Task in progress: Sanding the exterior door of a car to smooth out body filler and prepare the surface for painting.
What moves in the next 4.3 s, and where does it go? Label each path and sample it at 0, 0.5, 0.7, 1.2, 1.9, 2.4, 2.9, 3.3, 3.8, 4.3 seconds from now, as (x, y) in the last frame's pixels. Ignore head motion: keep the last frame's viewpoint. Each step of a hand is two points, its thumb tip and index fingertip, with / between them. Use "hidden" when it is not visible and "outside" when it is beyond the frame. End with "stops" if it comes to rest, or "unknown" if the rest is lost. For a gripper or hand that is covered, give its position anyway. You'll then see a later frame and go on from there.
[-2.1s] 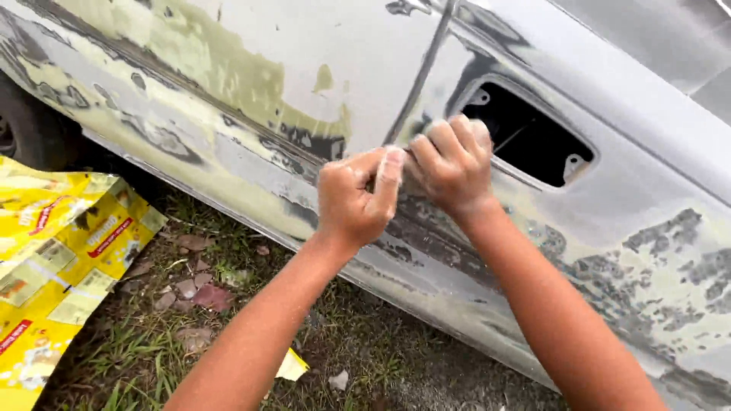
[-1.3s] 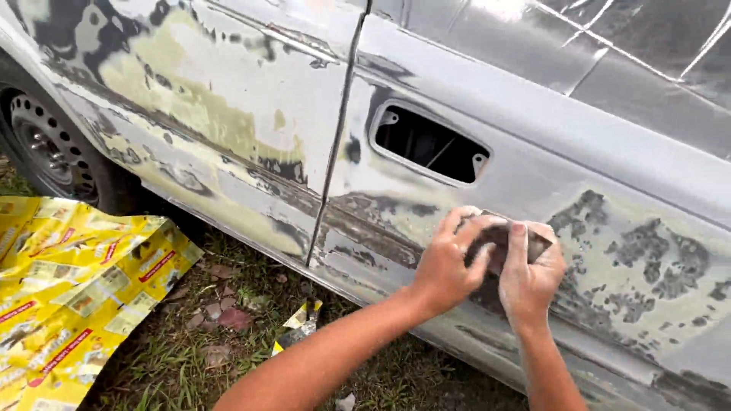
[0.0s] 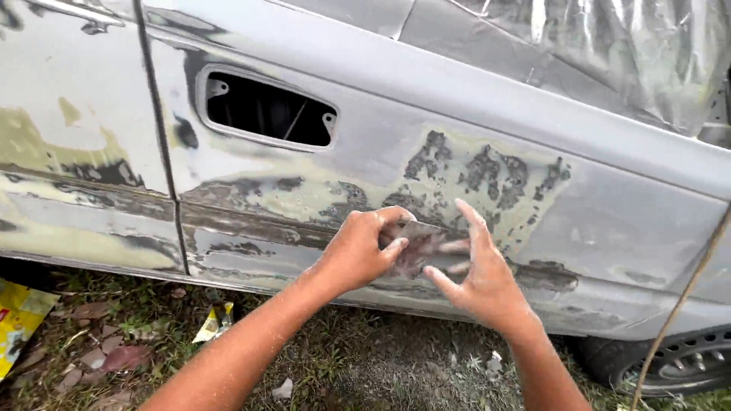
folded piece of sandpaper: (413, 245) (482, 269) (521, 271) (531, 277) (522, 303) hidden hidden hidden (593, 301) (603, 304)
left hand: (403, 242)/(414, 224) (485, 272)/(480, 253) (531, 273)/(523, 252) (540, 282)/(535, 266) (540, 313)/(540, 301) (536, 318)/(536, 308) (544, 324)/(546, 310) (537, 313)/(538, 305) (552, 316)/(552, 310) (548, 314)/(550, 307)
right hand: (427, 272)/(458, 202) (453, 293)/(494, 239) (497, 290)/(533, 239) (527, 298)/(540, 263) (504, 304)/(529, 303) (524, 310)/(537, 306) (575, 312)/(581, 313) (538, 310)/(556, 303) (576, 303)/(601, 301) (588, 303)/(607, 301)

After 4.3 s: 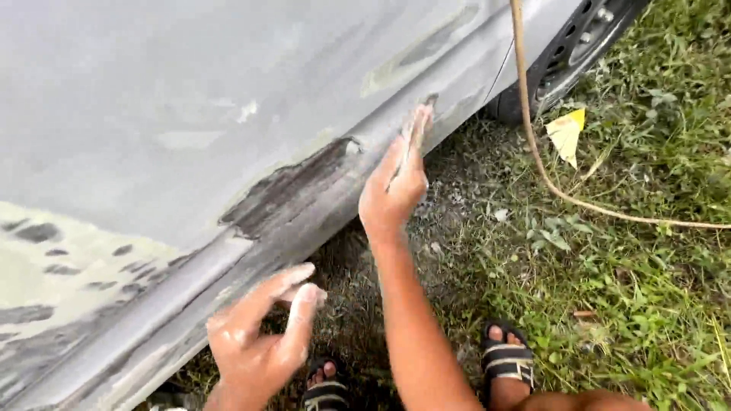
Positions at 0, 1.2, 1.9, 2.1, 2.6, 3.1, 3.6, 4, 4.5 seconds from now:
folded piece of sandpaper: (418, 126) (326, 210) (467, 103) (375, 192) (394, 172) (392, 170) (408, 170) (380, 207) (393, 195)
left hand: (309, 286)/(307, 267) (301, 268)/(303, 257) (334, 251)/(340, 241) (348, 251)/(350, 240) (370, 222)/(372, 210) (366, 233)/(365, 215) (355, 266)/(353, 250) (366, 269)/(364, 254) (359, 265)/(358, 242)
right hand: (399, 143)/(422, 114) (316, 226)/(327, 194) (452, 111)/(481, 87) (369, 196)/(393, 177) (382, 186)/(405, 165) (381, 179)/(392, 161) (396, 178)/(417, 163) (371, 211)/(388, 193) (387, 201)/(402, 184)

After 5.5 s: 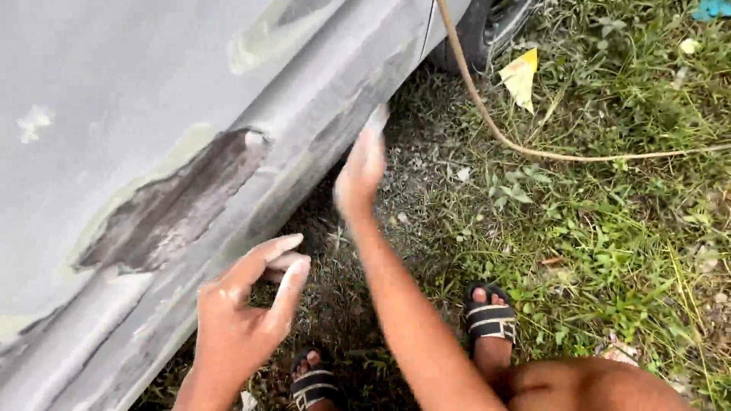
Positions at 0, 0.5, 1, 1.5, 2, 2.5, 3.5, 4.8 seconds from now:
folded piece of sandpaper: (376, 121) (392, 109) (392, 105) (387, 110) (376, 107) (371, 106) (341, 98) outside
left hand: (300, 268)/(298, 240) (304, 284)/(303, 255) (300, 267)/(294, 237) (292, 284)/(284, 246) (286, 265)/(283, 235) (288, 269)/(288, 240) (266, 296)/(250, 250) outside
right hand: (360, 135)/(383, 113) (383, 114)/(403, 99) (381, 109)/(394, 96) (376, 118)/(397, 102) (362, 120)/(386, 100) (353, 130)/(380, 104) (323, 122)/(361, 85) outside

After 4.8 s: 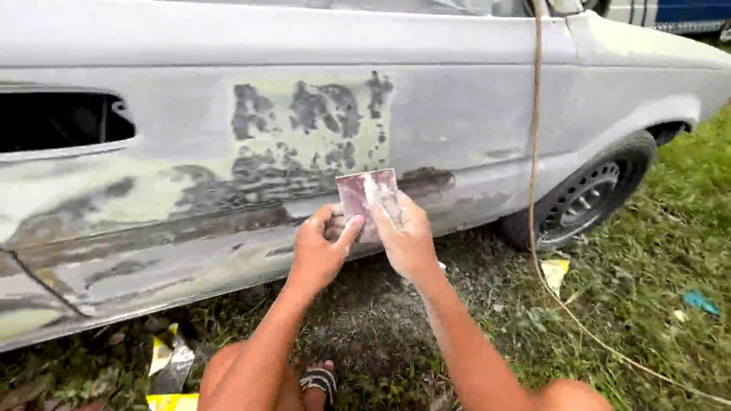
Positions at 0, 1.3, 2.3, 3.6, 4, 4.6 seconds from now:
folded piece of sandpaper: (367, 199) hidden (45, 225) outside outside outside
left hand: (360, 218)/(352, 217) (242, 256)/(246, 247) unknown
right hand: (371, 204)/(371, 191) (194, 203)/(197, 201) (44, 230)/(60, 235) outside outside outside

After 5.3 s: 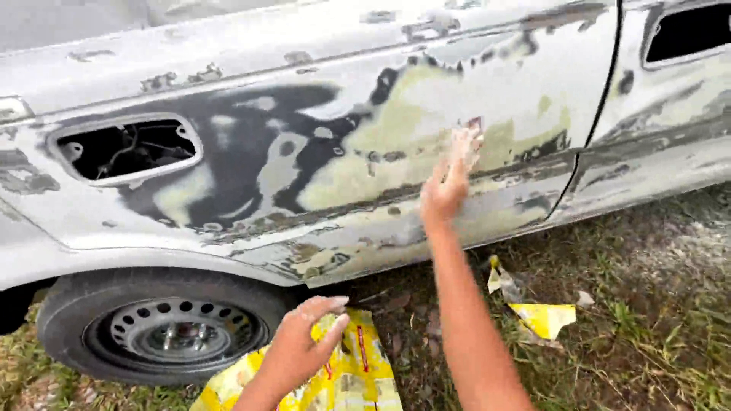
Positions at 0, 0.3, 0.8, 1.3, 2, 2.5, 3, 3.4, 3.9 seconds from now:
folded piece of sandpaper: (466, 142) (414, 148) (428, 158) (343, 184) (490, 126) (457, 135) (377, 154) (404, 151) (338, 177)
left hand: (349, 315)/(353, 299) (347, 279)/(345, 256) (315, 242)/(310, 220) (346, 253)/(335, 223) (331, 225)/(319, 197) (342, 235)/(325, 203) (347, 239)/(332, 207) (344, 241)/(333, 211) (352, 240)/(343, 210)
right hand: (438, 154)/(456, 131) (403, 172)/(404, 151) (411, 174)/(428, 155) (350, 199)/(353, 177) (458, 143)/(484, 126) (435, 158)/(448, 139) (374, 172)/(393, 153) (381, 170)/(399, 152) (357, 180)/(359, 176)

